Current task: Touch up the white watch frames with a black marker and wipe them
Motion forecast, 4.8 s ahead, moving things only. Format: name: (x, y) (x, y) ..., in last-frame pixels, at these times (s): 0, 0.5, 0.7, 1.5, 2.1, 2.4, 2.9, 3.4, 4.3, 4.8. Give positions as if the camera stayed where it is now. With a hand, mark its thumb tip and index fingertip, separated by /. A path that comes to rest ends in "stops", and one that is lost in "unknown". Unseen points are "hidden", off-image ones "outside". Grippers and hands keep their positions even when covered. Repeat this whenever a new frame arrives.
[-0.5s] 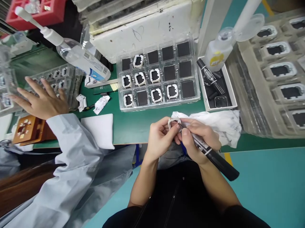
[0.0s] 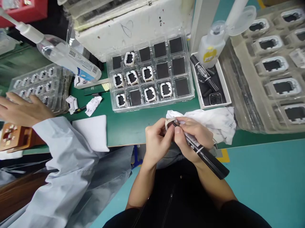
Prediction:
white watch frame: (171, 125) (171, 125) (171, 125) (165, 124) (169, 131) (173, 133) (164, 129) (144, 131) (167, 135) (179, 136)
black marker: (202, 150) (203, 150) (203, 149) (248, 173) (211, 140) (209, 137) (229, 148) (179, 130) (220, 132) (212, 132)
white wiping cloth: (208, 122) (208, 122) (208, 122) (208, 122) (208, 122) (208, 122) (208, 122) (204, 123) (187, 126) (183, 127)
left hand: (175, 125)/(172, 132) (175, 125)/(172, 133) (175, 125)/(171, 133) (174, 122)/(173, 121) (180, 134)/(173, 109) (183, 137)/(178, 113) (175, 132)/(165, 106) (147, 128)/(134, 106) (177, 140)/(162, 105) (188, 144)/(182, 113)
right hand: (176, 128)/(177, 130) (176, 127)/(176, 130) (176, 127)/(176, 131) (225, 146)/(216, 134) (196, 129)/(195, 121) (198, 127)/(194, 122) (211, 132)/(216, 126) (183, 124)/(169, 118) (195, 119)/(207, 118) (186, 121)/(203, 118)

